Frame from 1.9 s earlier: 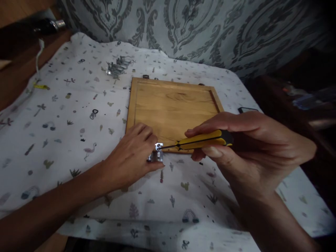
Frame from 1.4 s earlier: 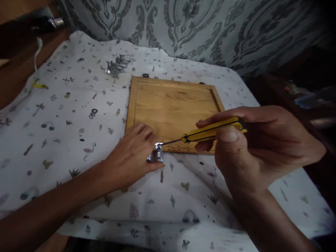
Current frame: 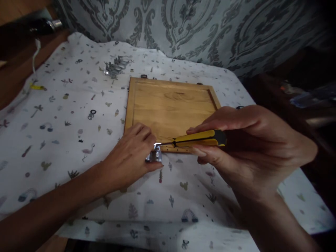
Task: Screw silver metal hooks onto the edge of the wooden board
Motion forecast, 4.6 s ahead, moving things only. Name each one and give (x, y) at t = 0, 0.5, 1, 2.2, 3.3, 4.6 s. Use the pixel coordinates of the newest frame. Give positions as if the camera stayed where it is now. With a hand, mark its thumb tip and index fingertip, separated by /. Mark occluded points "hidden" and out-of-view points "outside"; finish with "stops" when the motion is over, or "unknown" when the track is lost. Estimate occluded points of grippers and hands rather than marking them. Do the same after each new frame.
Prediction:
yellow and black screwdriver: (195, 139) (195, 137) (202, 136) (195, 143) (194, 142) (200, 134)
right hand: (178, 145)/(201, 134) (182, 136)/(195, 131) (194, 132)/(210, 128) (189, 148)/(198, 136) (171, 150)/(178, 140) (182, 134)/(188, 137)

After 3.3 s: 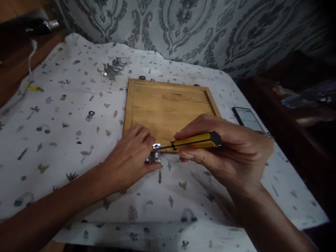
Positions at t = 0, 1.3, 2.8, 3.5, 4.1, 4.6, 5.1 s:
yellow and black screwdriver: (192, 143) (197, 135) (192, 135) (212, 136) (205, 136) (201, 140) (194, 146)
right hand: (170, 151)/(177, 141) (180, 135)/(186, 138) (174, 148)/(173, 132) (184, 135)/(190, 131) (186, 137)/(189, 144) (173, 146)/(182, 144) (164, 155)/(173, 151)

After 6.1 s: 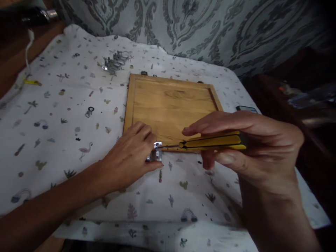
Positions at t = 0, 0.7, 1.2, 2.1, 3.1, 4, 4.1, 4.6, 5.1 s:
yellow and black screwdriver: (207, 143) (203, 144) (206, 140) (210, 133) (263, 131) (213, 141) (209, 142) (209, 142) (205, 144)
right hand: (206, 153)/(206, 126) (186, 150)/(195, 135) unknown

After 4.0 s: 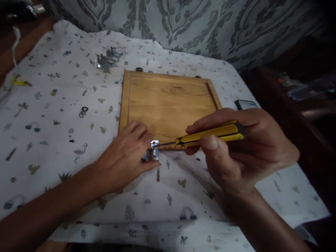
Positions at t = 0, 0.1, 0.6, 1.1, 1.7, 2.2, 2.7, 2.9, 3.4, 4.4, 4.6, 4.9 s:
yellow and black screwdriver: (208, 139) (204, 140) (203, 140) (200, 142) (208, 143) (205, 136) (201, 134) (199, 134) (198, 134) (194, 129) (191, 126) (185, 129)

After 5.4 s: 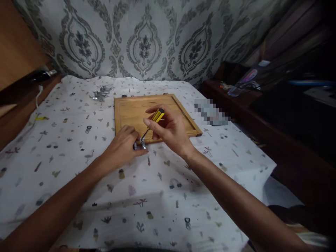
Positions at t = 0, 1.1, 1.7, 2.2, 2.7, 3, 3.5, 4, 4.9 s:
yellow and black screwdriver: (153, 121) (151, 116) (167, 107) (161, 114) (158, 116) (152, 116) (153, 117) (152, 118) (155, 117)
right hand: (141, 121)/(148, 114) (143, 120)/(154, 118) (166, 102)/(166, 104) (161, 111)/(161, 108) (155, 118)/(156, 112) (148, 121)/(149, 113) (144, 125)/(151, 119) (142, 123)/(153, 122) (150, 119)/(153, 117)

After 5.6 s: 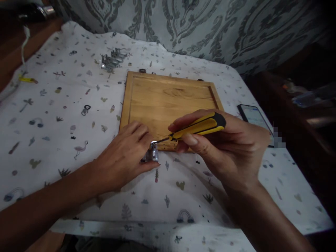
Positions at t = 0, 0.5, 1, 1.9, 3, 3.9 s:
yellow and black screwdriver: (194, 129) (194, 130) (193, 133) (192, 134) (202, 130) (196, 139)
right hand: (174, 136)/(176, 129) (168, 137)/(180, 134) (162, 139)/(181, 138) (165, 142)/(177, 141) (180, 133)/(184, 137) (167, 145)/(179, 134)

